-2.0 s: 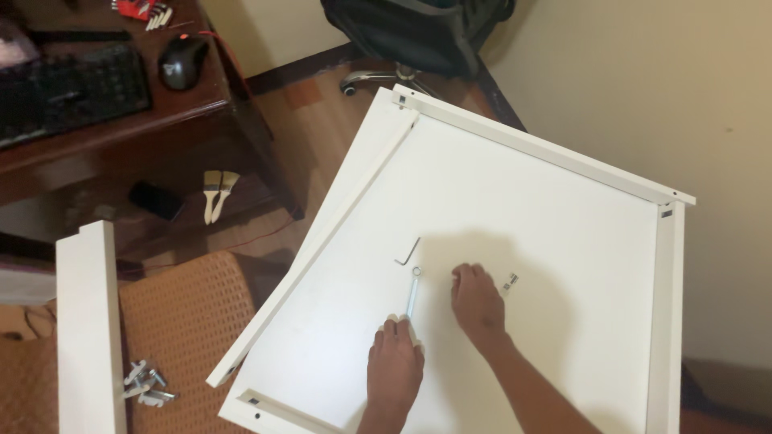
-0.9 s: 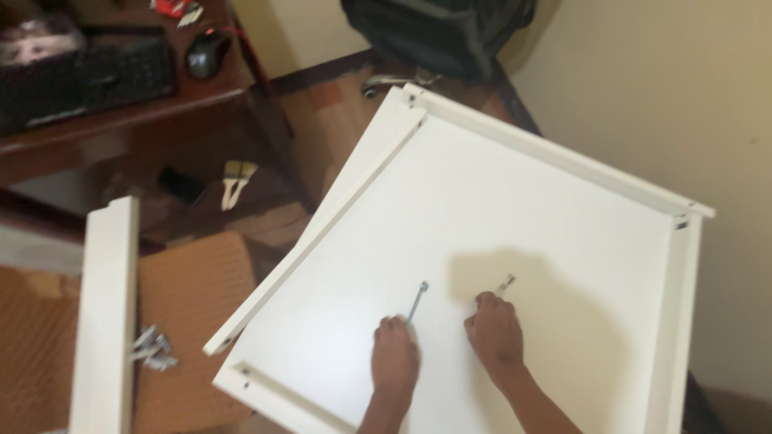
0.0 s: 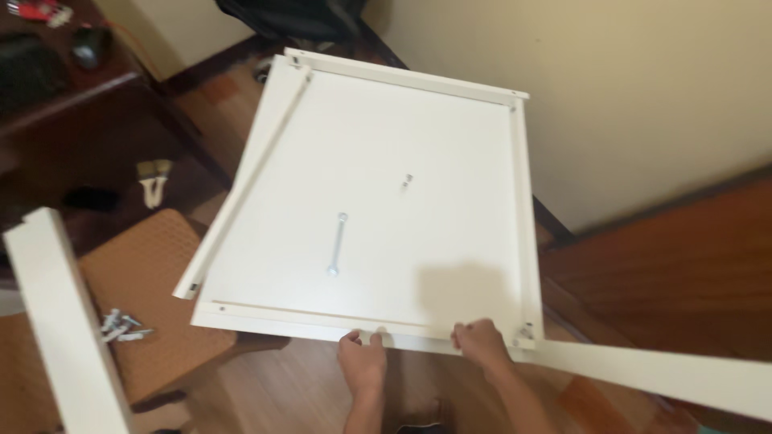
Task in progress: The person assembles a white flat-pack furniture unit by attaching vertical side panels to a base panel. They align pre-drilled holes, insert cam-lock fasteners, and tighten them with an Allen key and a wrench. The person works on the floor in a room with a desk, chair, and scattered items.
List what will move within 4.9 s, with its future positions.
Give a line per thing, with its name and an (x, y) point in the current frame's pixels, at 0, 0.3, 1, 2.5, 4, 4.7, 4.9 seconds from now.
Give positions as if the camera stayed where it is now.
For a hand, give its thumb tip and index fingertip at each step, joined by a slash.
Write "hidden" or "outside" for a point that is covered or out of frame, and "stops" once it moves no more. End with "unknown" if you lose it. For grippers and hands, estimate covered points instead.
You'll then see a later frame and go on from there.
white square tabletop panel: (380, 205) (375, 199) (378, 204) (379, 196) (462, 200) (444, 209) (429, 194)
white table leg: (657, 376) (657, 376) (657, 376) (657, 376) (693, 262) (608, 243) (562, 243)
left hand: (378, 332)/(357, 333) (410, 324)/(390, 342) (400, 310)/(381, 329) (552, 387)/(554, 341) unknown
right hand: (456, 328)/(459, 337) (502, 369)/(523, 366) (516, 348)/(520, 334) (410, 350)/(417, 328) outside/(640, 339) (677, 433)/(627, 347) (672, 387)/(628, 316)

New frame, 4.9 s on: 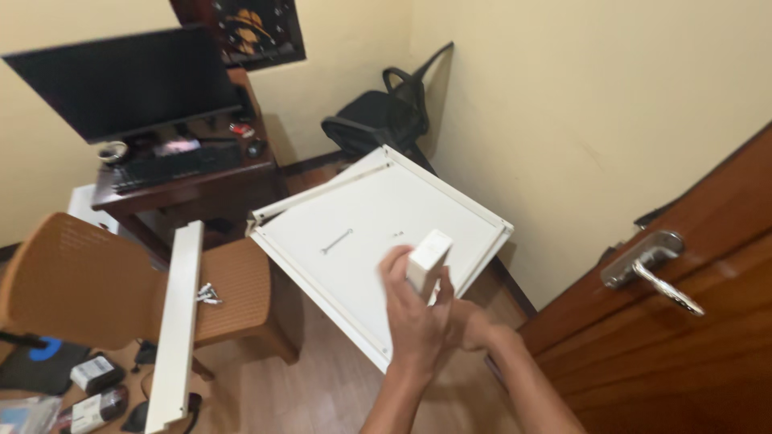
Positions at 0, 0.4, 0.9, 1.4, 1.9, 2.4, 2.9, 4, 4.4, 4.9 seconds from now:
white square tabletop panel: (384, 244) (401, 249) (391, 263) (392, 264) (397, 260) (396, 259) (394, 260) (399, 253) stops
white table leg: (425, 270) (375, 385) (375, 385) (375, 385) (375, 385) (375, 385) (375, 385) (260, 298) (259, 312) (187, 330)
black Allen key: hidden hidden hidden hidden hidden hidden hidden (355, 299) (363, 300) (344, 332)
left hand: (446, 274)/(410, 255) (471, 327)/(465, 315) (418, 360)/(421, 368) (409, 349)/(402, 375) (399, 350)/(386, 384) (367, 348)/(361, 357) (363, 352)/(352, 371) (278, 289)/(250, 304) (298, 312)/(264, 329) (318, 343)/(288, 360)
right hand: (434, 326)/(433, 300) (483, 284)/(479, 291) (479, 284)/(477, 290) (473, 284)/(476, 290) (473, 295)/(476, 301) (462, 315)/(464, 324) (449, 330)/(455, 339) (358, 298)/(349, 304) (353, 303)/(353, 303) (339, 328)/(340, 325)

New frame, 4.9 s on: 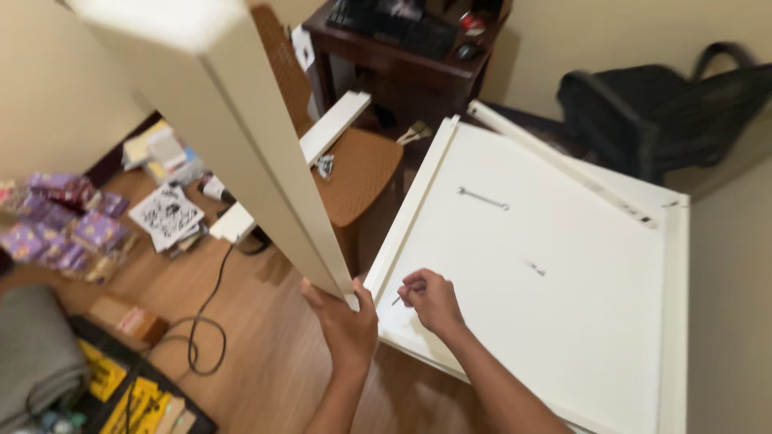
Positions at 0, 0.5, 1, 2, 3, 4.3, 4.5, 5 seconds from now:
white table leg: (253, 151) (288, 199) (301, 199) (308, 209) (297, 214) (273, 214) (276, 215) (289, 215)
black Allen key: (402, 295) (369, 297) (363, 303) hidden (356, 288) (362, 295) (362, 296) (365, 289)
left hand: (362, 284)/(319, 270) (372, 313)/(336, 307) (366, 318)/(342, 306) (365, 313)/(349, 301) (362, 312)/(348, 301) stops
right hand: (401, 287)/(404, 285) (376, 283)/(369, 279) (362, 292)/(356, 293) (370, 286)/(373, 288) (372, 294)/(366, 286) (368, 288)/(367, 294) (360, 290)/(380, 289) (360, 283)/(370, 296)

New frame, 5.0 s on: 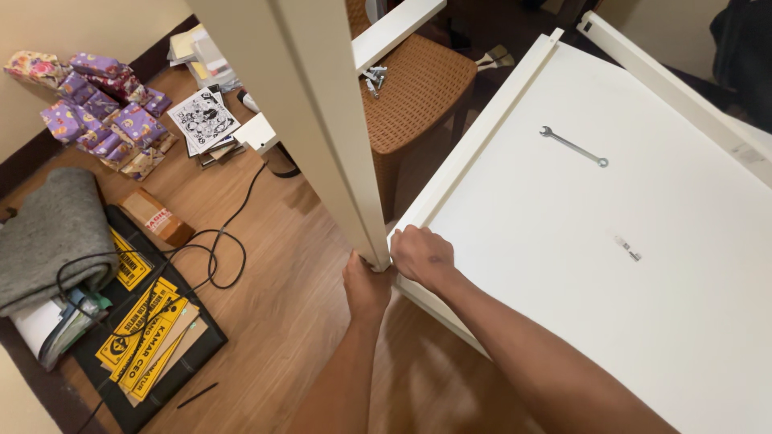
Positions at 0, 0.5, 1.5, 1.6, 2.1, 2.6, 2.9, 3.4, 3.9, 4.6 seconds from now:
white table leg: (320, 127) (303, 120) (330, 123) (330, 123) (314, 122) (312, 118) (313, 120) (311, 121) (320, 120) (320, 124)
black Allen key: (404, 240) (409, 231) hidden hidden (396, 250) hidden hidden hidden (400, 239) (396, 254)
right hand: (399, 231)/(408, 250) (415, 221)/(430, 232) (398, 237)/(407, 239) (395, 237)/(401, 235) (408, 234)/(393, 229) (407, 244)/(416, 247) (393, 238)/(403, 240) (397, 231)/(401, 241) (391, 226)/(414, 234) (395, 233)/(414, 249)

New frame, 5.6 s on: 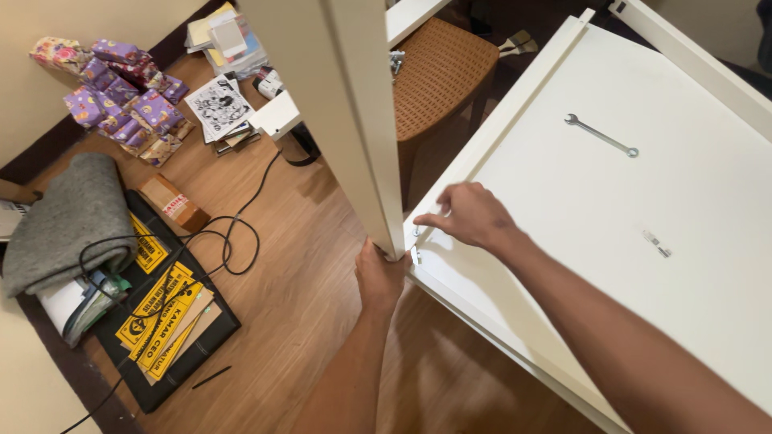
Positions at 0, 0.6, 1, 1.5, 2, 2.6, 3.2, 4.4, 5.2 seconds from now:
white table leg: (347, 121) (344, 119) (337, 120) (341, 123) (333, 116) (340, 111) (338, 111) (328, 111) (341, 113)
right hand: (418, 223)/(440, 211) (418, 220)/(423, 228) (414, 218)/(416, 227) (419, 225)/(427, 231) (424, 210)/(441, 238) (416, 220)/(420, 228) (418, 213)/(426, 238) (416, 219)/(413, 218) (424, 222)/(413, 223)

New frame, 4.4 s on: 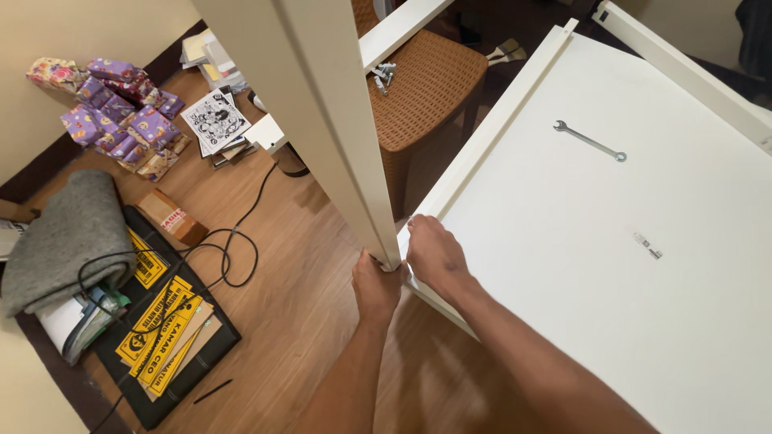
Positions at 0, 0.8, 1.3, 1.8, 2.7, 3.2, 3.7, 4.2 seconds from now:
black Allen key: hidden (409, 247) (411, 251) (410, 248) (412, 241) (403, 240) (413, 238) (455, 246)
right hand: (414, 233)/(411, 231) (422, 236)/(411, 236) (415, 234)/(410, 227) (408, 235)/(416, 216) (415, 220)/(414, 228) (405, 229)/(396, 223) (413, 228)/(409, 211) (459, 234)/(457, 228)

